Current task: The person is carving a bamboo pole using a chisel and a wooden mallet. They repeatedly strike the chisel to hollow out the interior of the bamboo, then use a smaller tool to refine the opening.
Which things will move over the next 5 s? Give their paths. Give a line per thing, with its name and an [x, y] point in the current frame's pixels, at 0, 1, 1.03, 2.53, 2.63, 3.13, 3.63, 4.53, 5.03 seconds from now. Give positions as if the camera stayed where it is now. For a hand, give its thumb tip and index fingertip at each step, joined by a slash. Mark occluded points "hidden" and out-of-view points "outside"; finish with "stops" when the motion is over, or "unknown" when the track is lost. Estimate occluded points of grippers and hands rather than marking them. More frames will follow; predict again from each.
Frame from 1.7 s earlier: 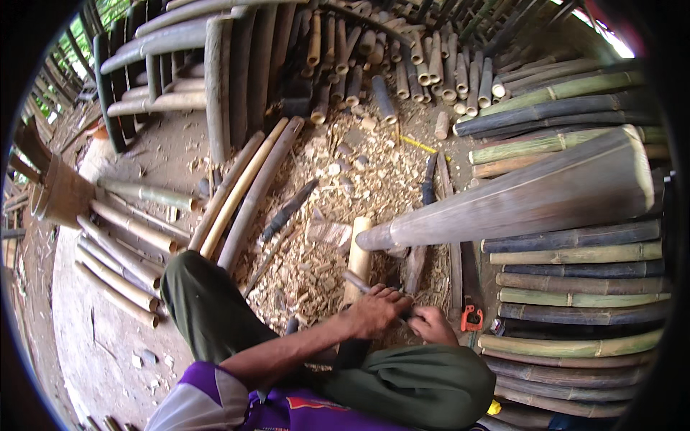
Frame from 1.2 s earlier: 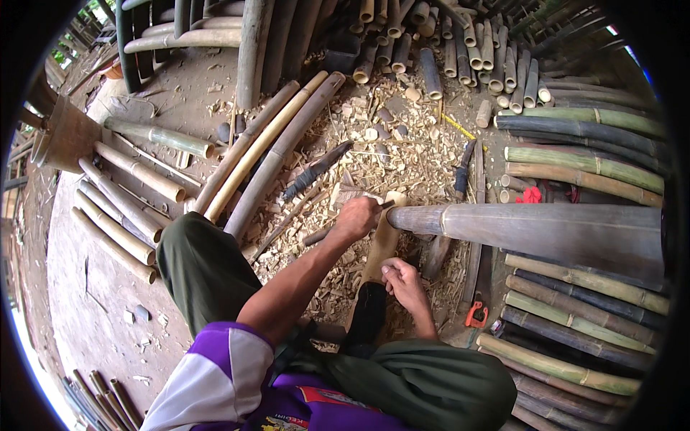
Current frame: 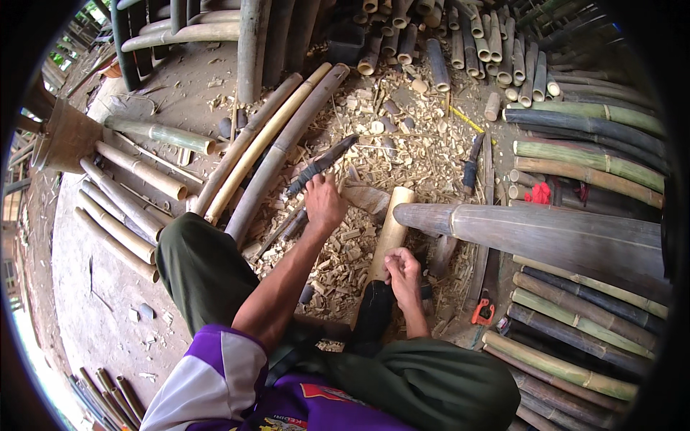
long dark bamboo pole: [528, 232] [526, 229] [526, 229] [503, 207] stops
thin bamboo slat: [488, 194] [488, 194] [488, 194] [488, 194] [534, 222] [590, 246] [577, 317] [569, 289] [569, 289]
left hand: [344, 195]/[337, 182] [453, 230]/[454, 211] [455, 231]/[456, 212] [416, 270]/[415, 257] [413, 274]/[413, 261] [401, 270]/[402, 263] [391, 267]/[391, 260] [339, 292]/[334, 284] [291, 335]/[299, 324]
right hand: [386, 257]/[388, 254] [473, 226]/[485, 200] [475, 224]/[487, 199] [467, 280]/[479, 277] [467, 279]/[478, 277] [501, 286]/[496, 289] [517, 289]/[521, 290] [384, 284]/[388, 278] [334, 298]/[341, 282]

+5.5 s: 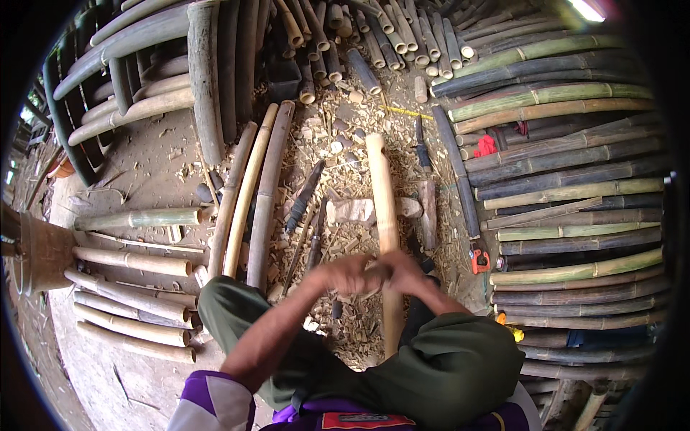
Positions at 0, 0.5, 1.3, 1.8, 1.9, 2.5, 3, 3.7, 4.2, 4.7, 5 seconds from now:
short brown bamboo tube: [372, 277] [415, 228] [411, 238] [410, 253] [410, 253] [416, 255] [373, 175] [448, 192] stops
curved knife with black-wrapped handle: [419, 253] [419, 253] [419, 253] [419, 253] [419, 253] [419, 253] [419, 253] [419, 253] [410, 262] [390, 253] [390, 261]
left hand: [381, 290]/[376, 264] [403, 242]/[397, 210] [414, 238]/[404, 225] [416, 242]/[406, 230] [417, 240]/[407, 225] [427, 240]/[420, 221] [396, 160]/[396, 149] [412, 260]/[410, 259] [411, 294]/[394, 275] [388, 259]/[379, 257] [388, 273]/[377, 267]
right hand: [385, 286]/[382, 267] [404, 235]/[413, 201] [410, 240]/[414, 220] [413, 243]/[420, 223] [415, 240]/[422, 220] [423, 248]/[427, 219] [436, 221]/[418, 203] [425, 268]/[429, 255] [418, 267]/[405, 253] [391, 243]/[382, 250] [393, 246]/[386, 254]

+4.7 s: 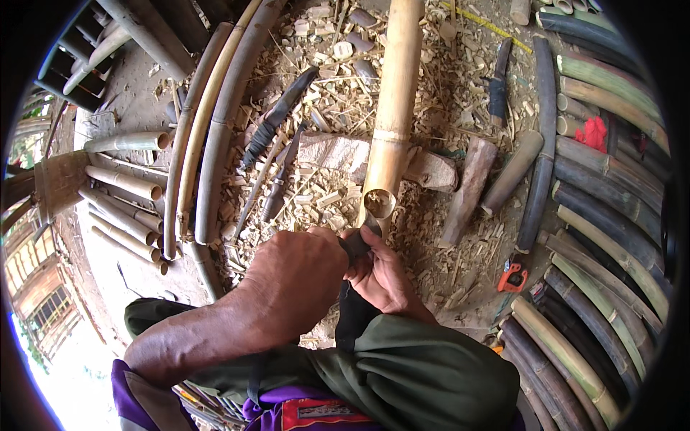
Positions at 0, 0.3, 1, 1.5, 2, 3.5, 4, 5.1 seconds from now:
curved knife with black-wrapped handle: [354, 246] [351, 256] [386, 272] [328, 227] [385, 202] [334, 214] [364, 236] [416, 269]
left hand: [318, 271]/[309, 260] [316, 285]/[308, 269] [385, 313]/[358, 283] [304, 249]/[291, 235] [359, 234]/[353, 225] [293, 223]/[291, 217] [345, 276]/[327, 262] [403, 214]/[379, 199]
right hand: [370, 226]/[348, 233] [373, 231]/[355, 240] [387, 238]/[380, 251] [356, 204]/[345, 208] [388, 206]/[374, 199] [356, 202]/[341, 203] [381, 219]/[361, 217] [423, 247]/[403, 234]

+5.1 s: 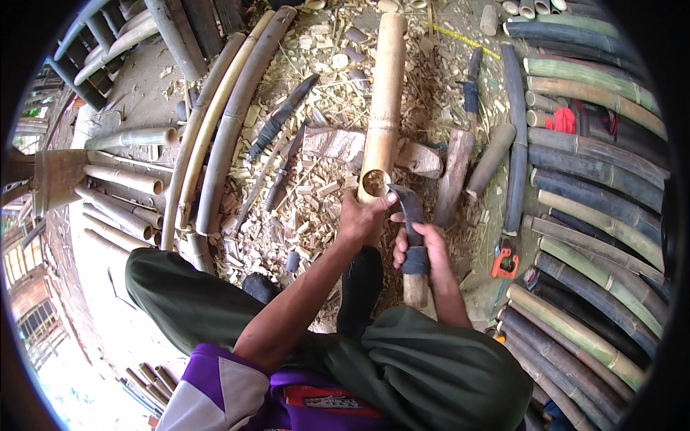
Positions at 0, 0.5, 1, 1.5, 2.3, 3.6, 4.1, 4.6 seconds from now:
curved knife with black-wrapped handle: [414, 242] [438, 161] [440, 168] [417, 242] [409, 253] stops
left hand: [396, 196]/[372, 190] [378, 163]/[366, 175] [393, 173]/[368, 178] [390, 191]/[374, 184] [385, 225]/[355, 211] [380, 227]/[379, 212] [379, 233]/[374, 217] [286, 188]/[281, 158]
right hand: [418, 223]/[397, 215] [430, 172]/[423, 157] [429, 178]/[422, 164] [423, 259]/[426, 235] [430, 310]/[439, 302] [423, 284]/[422, 281] [353, 206]/[372, 194] [352, 204]/[369, 191]

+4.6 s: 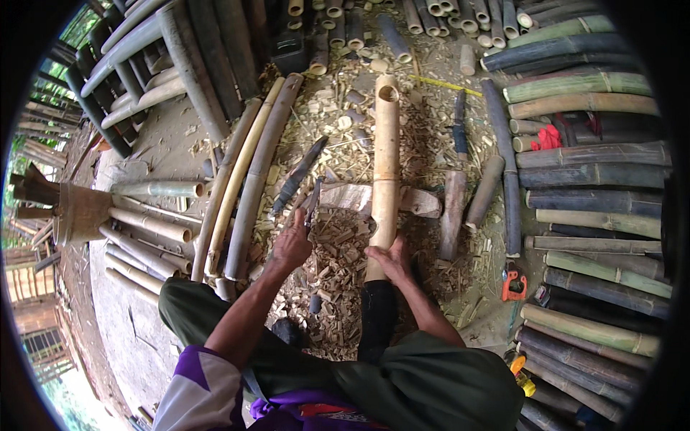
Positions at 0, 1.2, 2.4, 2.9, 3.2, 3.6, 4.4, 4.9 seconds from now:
wooden-handled chisel: [312, 205] [408, 133] [410, 140] [407, 125] [417, 144] [416, 137] [417, 129] [415, 130]
wooden club mallet: [452, 214] [456, 209] [543, 35] outside [486, 41] [551, 102] [621, 74] [537, 60]
left hand: [306, 238]/[302, 211] [437, 136]/[436, 142] [430, 149]/[429, 153] [427, 127]/[429, 137] [442, 146]/[433, 157] [445, 146]/[434, 157] [437, 131]/[428, 133] [442, 142]/[437, 151]
right hand: [367, 249]/[381, 237] [441, 242]/[467, 230] [512, 121]/[535, 93] [490, 21]/[502, 14] [500, 107]/[496, 84] [555, 174]/[542, 142] [610, 89]/[599, 75] [525, 111]/[525, 92]

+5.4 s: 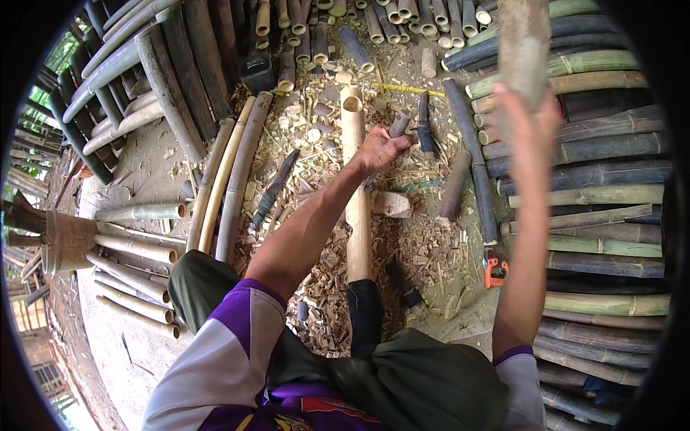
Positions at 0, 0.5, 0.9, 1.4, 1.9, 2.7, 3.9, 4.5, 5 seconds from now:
wooden-handled chisel: [395, 134] [418, 183] [384, 247] [383, 244] [388, 239] [420, 214] [394, 240] [399, 236] [406, 208]
wooden club mallet: [524, 54] [532, 211] [469, 270] [460, 264] [463, 262] [503, 238] [453, 257] [462, 255] [467, 219]
left hand: [418, 144]/[414, 149] [418, 183]/[425, 176] [388, 269]/[388, 256] [383, 267]/[388, 252] [389, 255]/[393, 245] [416, 220]/[411, 211] [396, 262]/[401, 246] [403, 250]/[403, 238] [412, 217]/[411, 211]
right hand: [488, 103]/[495, 92] [508, 241]/[506, 220] [456, 295]/[451, 292] [446, 295]/[441, 292] [450, 297]/[454, 284] [472, 280]/[502, 253] [426, 304]/[442, 277] [445, 303]/[460, 285] [435, 275]/[464, 245]

